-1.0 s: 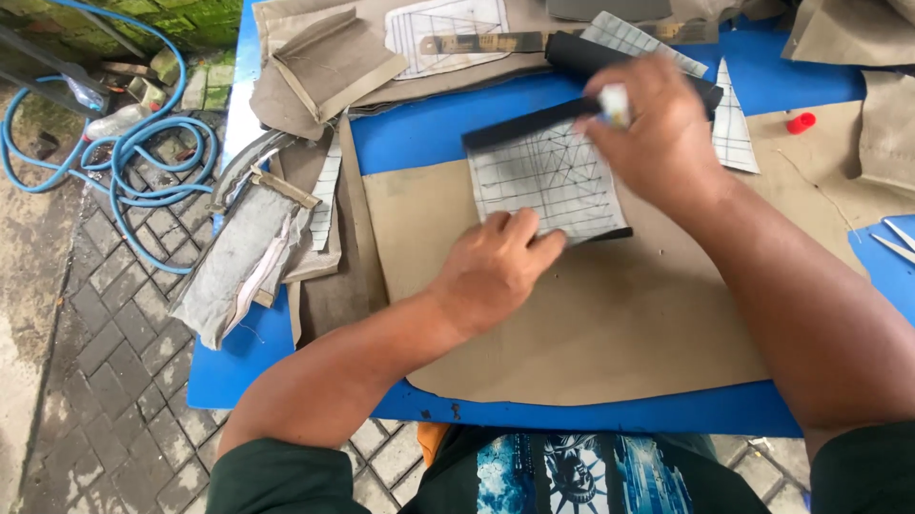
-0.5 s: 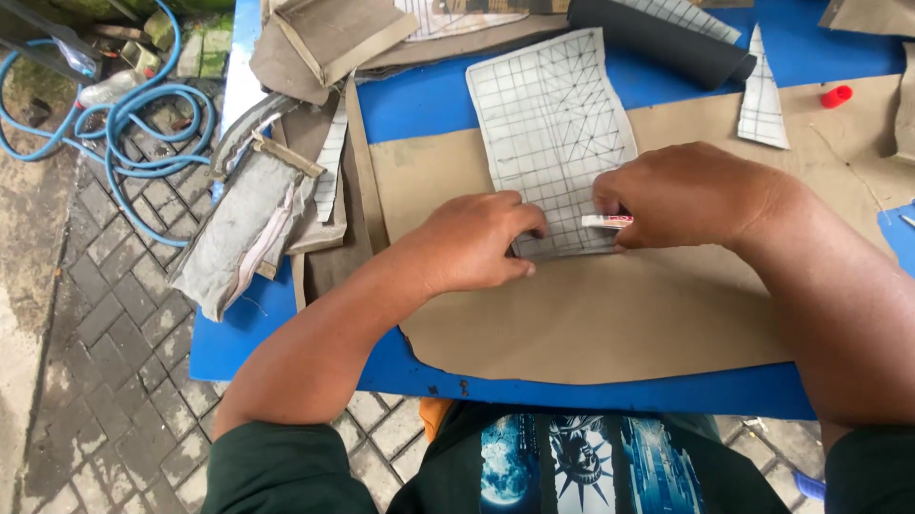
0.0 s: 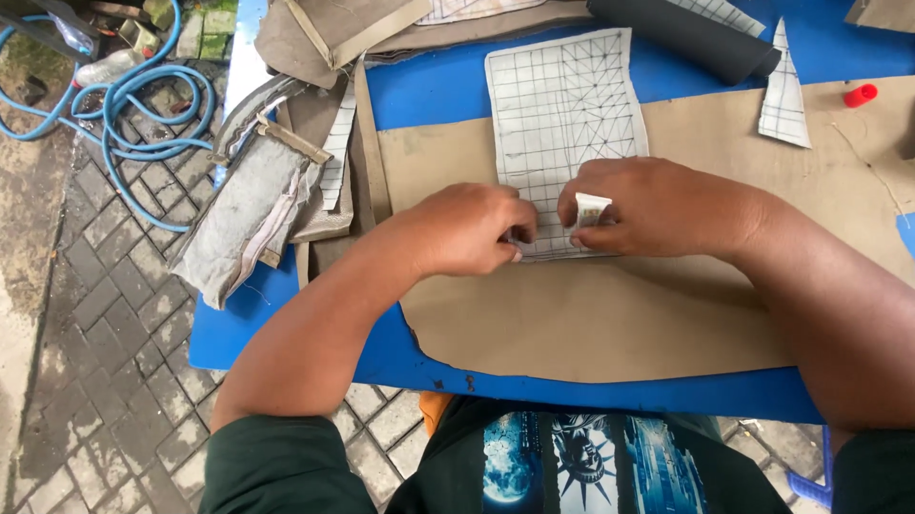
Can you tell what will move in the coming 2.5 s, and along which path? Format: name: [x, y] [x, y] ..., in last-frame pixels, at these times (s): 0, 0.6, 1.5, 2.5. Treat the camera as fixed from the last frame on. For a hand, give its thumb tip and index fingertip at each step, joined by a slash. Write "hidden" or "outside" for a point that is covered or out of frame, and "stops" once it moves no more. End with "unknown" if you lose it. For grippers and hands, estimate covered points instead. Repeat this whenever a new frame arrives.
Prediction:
small white glue tube: [590, 213] [542, 240] [601, 206] [652, 177]
left hand: [514, 256]/[525, 244] [504, 246]/[517, 234] [510, 249]/[517, 237] [537, 263]/[527, 223]
right hand: [576, 236]/[566, 232] [528, 269]/[511, 241] [595, 246]/[585, 240] [657, 219]/[644, 219]

